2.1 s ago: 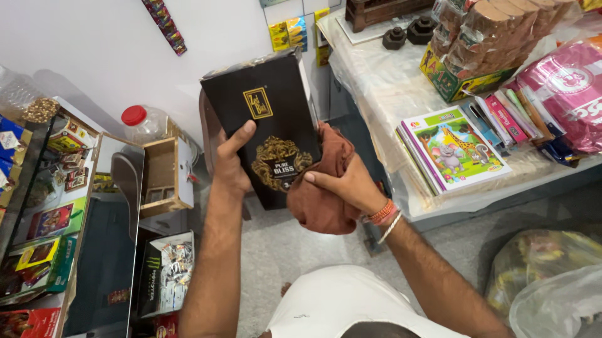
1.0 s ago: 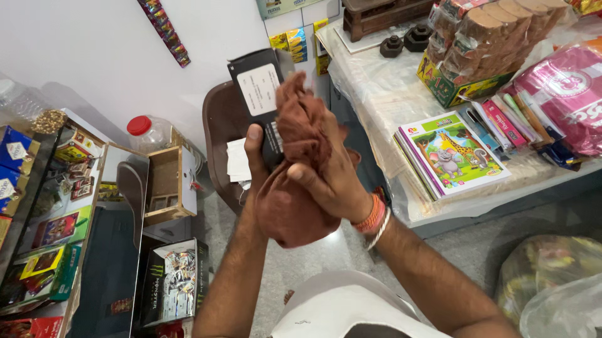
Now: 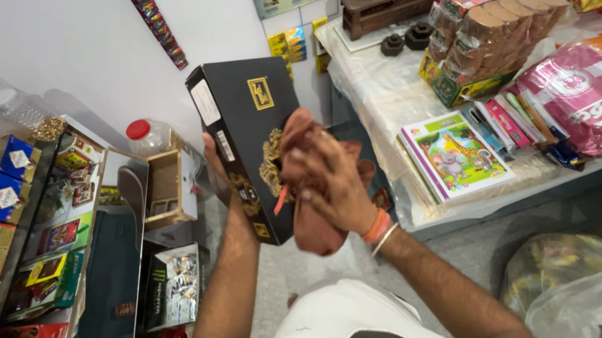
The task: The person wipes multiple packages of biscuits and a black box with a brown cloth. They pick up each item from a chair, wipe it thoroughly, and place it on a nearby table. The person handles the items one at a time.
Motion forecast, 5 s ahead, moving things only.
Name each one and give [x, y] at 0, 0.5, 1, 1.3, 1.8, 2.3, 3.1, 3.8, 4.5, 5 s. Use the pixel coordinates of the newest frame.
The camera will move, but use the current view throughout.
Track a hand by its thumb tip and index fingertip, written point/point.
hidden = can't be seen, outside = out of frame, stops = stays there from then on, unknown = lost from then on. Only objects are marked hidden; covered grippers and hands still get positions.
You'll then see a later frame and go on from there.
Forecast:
black box with gold print: [254, 146] [292, 205] [278, 152] [251, 116] [249, 120] [258, 118] [266, 111] [307, 157] [329, 164] [292, 131]
brown cloth: [315, 183] [298, 130] [308, 138] [297, 180] [337, 161] [347, 184] [343, 170] [344, 138] [392, 168] [343, 159]
left hand: [202, 138]/[241, 107] [245, 136]/[293, 109] [247, 129]/[295, 110] [218, 120]/[265, 92] [207, 125]/[248, 102] [219, 132]/[257, 101] [261, 120]/[240, 100] [297, 143]/[293, 117] [309, 150]/[311, 125] [271, 121]/[283, 105]
right hand: [298, 194]/[295, 154] [276, 138]/[288, 75] [294, 119]/[325, 72] [285, 173]/[307, 120] [336, 179]/[346, 149] [314, 180]/[360, 140] [346, 146]/[348, 124] [359, 102]/[358, 77] [383, 141]/[378, 99] [327, 166]/[364, 99]

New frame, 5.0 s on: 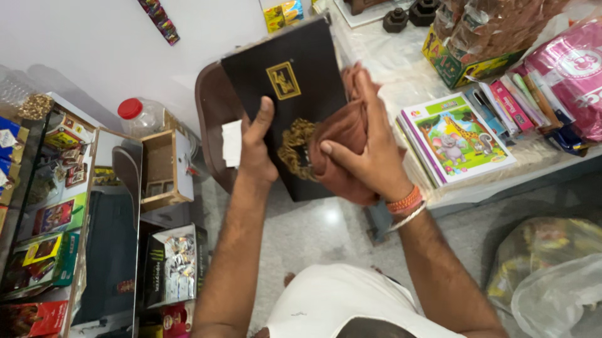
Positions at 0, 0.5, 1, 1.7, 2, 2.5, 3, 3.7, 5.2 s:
black box with gold print: [290, 111] [305, 121] [292, 94] [331, 163] [309, 150] [301, 149] [280, 124] [272, 126] [288, 172]
brown cloth: [343, 141] [348, 151] [337, 145] [355, 111] [347, 134] [317, 134] [309, 157] [307, 167] [314, 110]
left hand: [267, 99]/[280, 83] [285, 104]/[291, 92] [319, 116]/[245, 86] [316, 134]/[312, 83] [285, 120]/[302, 92] [273, 119]/[317, 103] [246, 117]/[310, 104] [241, 107]/[296, 92] [259, 137]/[285, 108]
right hand: [326, 149]/[367, 77] [333, 129]/[356, 78] [314, 149]/[343, 83] [371, 80]/[366, 38] [339, 113]/[343, 71] [307, 125]/[332, 72] [291, 162]/[315, 104] [294, 173]/[305, 119] [322, 115]/[307, 95]

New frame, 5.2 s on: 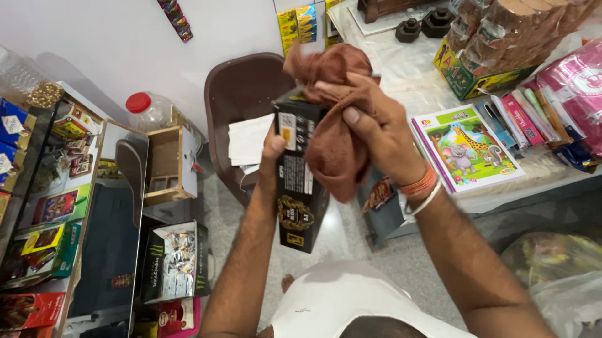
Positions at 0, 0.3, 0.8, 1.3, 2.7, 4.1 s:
black box with gold print: [301, 174] [273, 138] [291, 127] [282, 136] [307, 103] [335, 96]
brown cloth: [334, 113] [318, 168] [312, 146] [341, 192] [349, 168] [378, 162]
left hand: [276, 137]/[300, 109] [239, 119]/[273, 105] [267, 117]/[299, 97] [233, 109]/[267, 97] [295, 107]/[278, 88] [304, 112]/[327, 108]
right hand: [343, 118]/[327, 97] [307, 163]/[311, 133] [305, 136]/[324, 88] [329, 154]/[323, 140] [346, 129]/[344, 122] [365, 135]/[360, 92]

